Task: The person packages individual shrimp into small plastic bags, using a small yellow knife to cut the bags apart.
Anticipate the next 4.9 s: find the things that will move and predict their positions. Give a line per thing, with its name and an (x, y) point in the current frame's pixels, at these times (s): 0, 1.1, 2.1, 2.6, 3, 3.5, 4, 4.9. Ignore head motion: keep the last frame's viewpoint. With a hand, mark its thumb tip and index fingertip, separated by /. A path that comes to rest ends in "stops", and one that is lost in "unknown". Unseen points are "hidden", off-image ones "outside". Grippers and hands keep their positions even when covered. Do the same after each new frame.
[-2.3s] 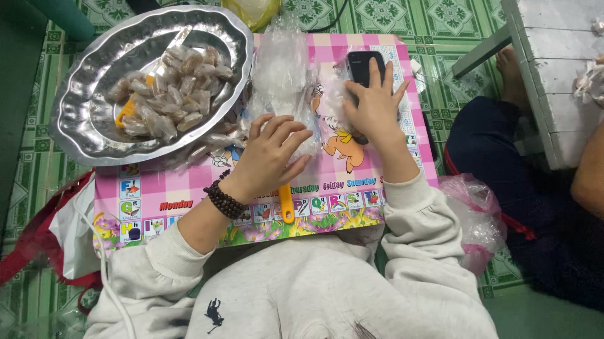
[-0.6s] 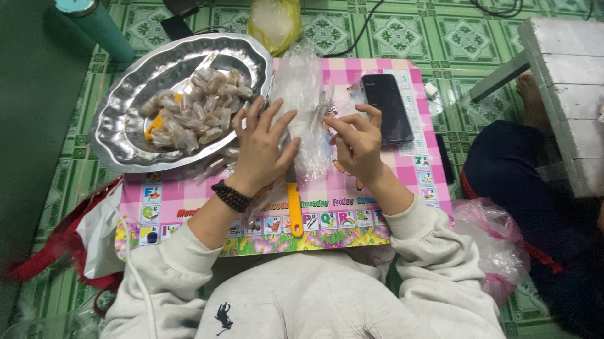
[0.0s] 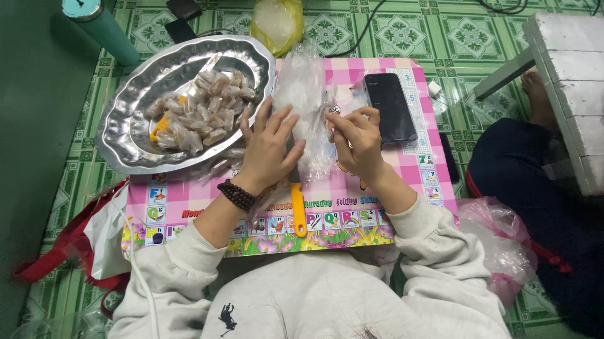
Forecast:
small clear plastic wrapper: (324, 117) (313, 133) (312, 129) (315, 130) (316, 131) (315, 129) (321, 128) (321, 127)
left hand: (305, 140)/(297, 117) (304, 147)/(309, 124) (298, 145)/(301, 112) (300, 145)/(307, 132) (297, 147)/(306, 122) (291, 155)/(302, 107) (294, 158)/(306, 110) (255, 118)/(268, 103)
right hand: (336, 125)/(324, 113) (325, 133)/(320, 131) (329, 129)/(327, 120) (337, 125)/(332, 124) (339, 123)/(332, 128) (329, 127)/(329, 129) (349, 115)/(334, 123) (350, 112)/(337, 108)

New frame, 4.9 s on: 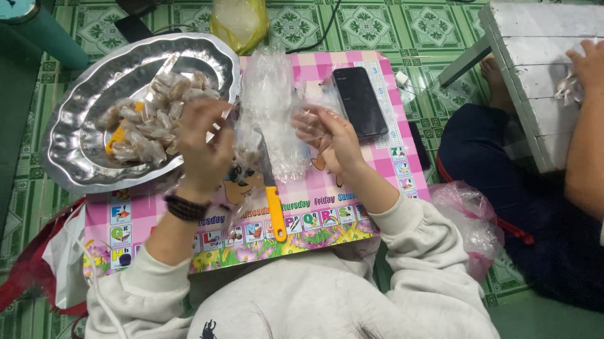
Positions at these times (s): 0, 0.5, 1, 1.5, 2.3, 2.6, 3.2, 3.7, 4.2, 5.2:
small clear plastic wrapper: (295, 126) (297, 127) (295, 127) (287, 134) (292, 143) (284, 141) (288, 143) (291, 142) (289, 137) (288, 142)
small brownish shrimp piece: hidden hidden hidden (233, 117) (289, 143) (283, 140) (290, 142) (292, 141) (290, 136) (288, 142)
left hand: (225, 121)/(237, 105) (199, 119)/(193, 108) (195, 109)/(198, 109) (232, 117)/(238, 113) (291, 160)/(299, 151) (284, 153)/(294, 145) (281, 149)/(285, 144) (290, 158)/(292, 148) (282, 145)/(279, 139) (286, 148)/(286, 141)
right hand: (323, 110)/(309, 106) (323, 110)/(309, 109) (320, 110)/(308, 110) (310, 120)/(295, 120) (298, 137)/(287, 131) (294, 139)/(284, 130) (285, 151)/(281, 133) (295, 143)/(287, 133) (285, 151)/(281, 118) (293, 141)/(280, 129)

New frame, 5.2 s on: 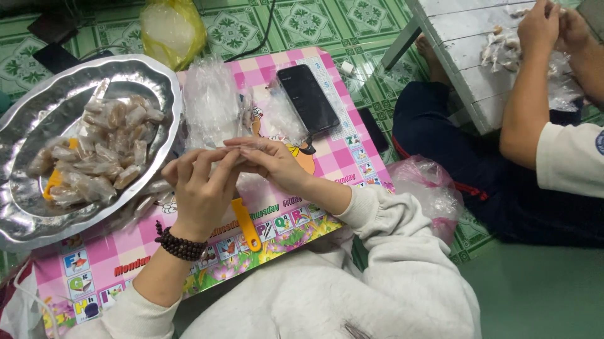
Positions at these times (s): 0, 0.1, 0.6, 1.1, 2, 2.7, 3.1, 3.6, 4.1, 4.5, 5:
small clear plastic wrapper: (240, 153) (240, 153) (237, 151) (241, 144) (234, 145) (237, 158) (246, 166) (238, 165) (240, 165) (237, 161) (240, 167)
small brownish shrimp piece: (240, 153) (240, 153) (237, 152) (241, 145) (235, 145) (238, 159) (245, 167) (238, 167) (240, 165) (237, 161) (240, 167)
left hand: (238, 159)/(236, 152) (238, 160)/(237, 153) (235, 156)/(232, 147) (226, 155)/(231, 145) (234, 153)/(222, 131) (226, 164)/(234, 133) (249, 172)/(237, 162) (253, 178)/(230, 155) (230, 162)/(231, 168) (240, 165)/(229, 170) (245, 169)/(228, 168)
right hand: (245, 150)/(230, 140) (247, 151)/(230, 141) (247, 146)/(233, 132) (245, 151)/(238, 119) (252, 162)/(242, 136) (251, 151)/(241, 144) (250, 148)/(261, 169) (246, 149)/(247, 164) (242, 153)/(243, 165) (241, 153)/(238, 153) (247, 153)/(249, 170)

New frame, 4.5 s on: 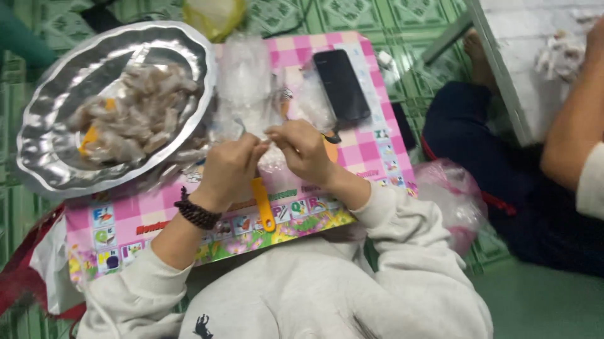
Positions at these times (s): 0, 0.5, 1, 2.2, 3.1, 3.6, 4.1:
left hand: (268, 146)/(256, 151) (272, 151)/(256, 148) (275, 159)/(259, 139) (257, 145)/(260, 145) (257, 144)/(260, 158) (260, 146)/(264, 144) (248, 143)/(255, 155)
right hand: (271, 134)/(268, 134) (276, 135)/(276, 153) (278, 138)/(274, 150) (273, 136)/(269, 142) (272, 135)/(269, 144) (268, 133)/(266, 143) (264, 142)/(265, 149)

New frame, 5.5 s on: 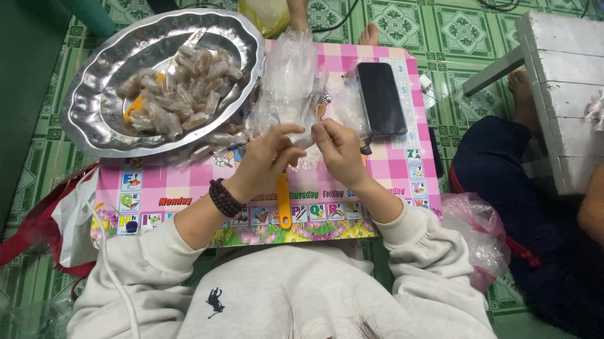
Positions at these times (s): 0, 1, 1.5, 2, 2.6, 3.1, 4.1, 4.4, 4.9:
yellow-handled knife: (282, 182) (282, 182) (282, 182) (282, 182) (282, 182) (282, 182) (275, 184) (318, 180) (297, 115)
bundle of clear plastic bags: (290, 81) (290, 81) (290, 81) (290, 81) (290, 81) (290, 81) (293, 111) (286, 115) (274, 99)
small clear plastic wrapper: (304, 140) (317, 155) (316, 176) (320, 177) (331, 166) stops
small brownish shrimp piece: (304, 141) (313, 156) (314, 176) (318, 177) (332, 166) stops
left hand: (302, 149)/(304, 128) (306, 150)/(300, 161) (318, 180)/(297, 175) (321, 180)/(312, 172) (300, 142)/(297, 126) (302, 119)/(299, 80) (299, 79)/(292, 72) (295, 74)/(285, 73) (290, 140)/(288, 111)
right hand: (315, 125)/(313, 142) (407, 255)/(401, 285) (422, 333)/outside (362, 149)/(341, 145) (339, 160)/(333, 135) (340, 118)/(333, 108) (291, 206)/(269, 201) (308, 194)/(314, 199) (304, 139)/(286, 125)

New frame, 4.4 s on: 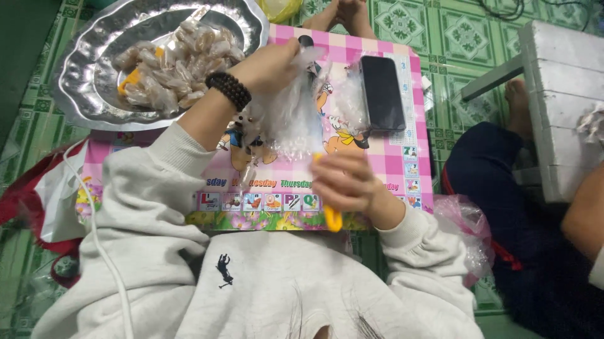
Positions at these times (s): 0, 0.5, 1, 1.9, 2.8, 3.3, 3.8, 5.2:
yellow-handled knife: (321, 169) (302, 104) stops
bundle of clear plastic bags: (288, 105) (279, 87) (281, 85) (282, 91) stops
small clear plastic wrapper: hidden hidden hidden (327, 117) (304, 124) (316, 118) (319, 115) (312, 128)
left hand: (300, 64)/(290, 63) (291, 130)/(291, 101) (284, 121)/(286, 109) (291, 127)/(300, 131) (259, 112)/(274, 94) (210, 78)/(200, 70) (225, 76)/(219, 73) (307, 126)/(306, 129)
right hand: (308, 185)/(314, 189) (307, 129)/(290, 114) (299, 132)/(299, 115) (348, 115)/(337, 87) (319, 131)/(303, 133) (321, 129)/(321, 117) (327, 118)/(322, 111) (317, 125)/(311, 116)

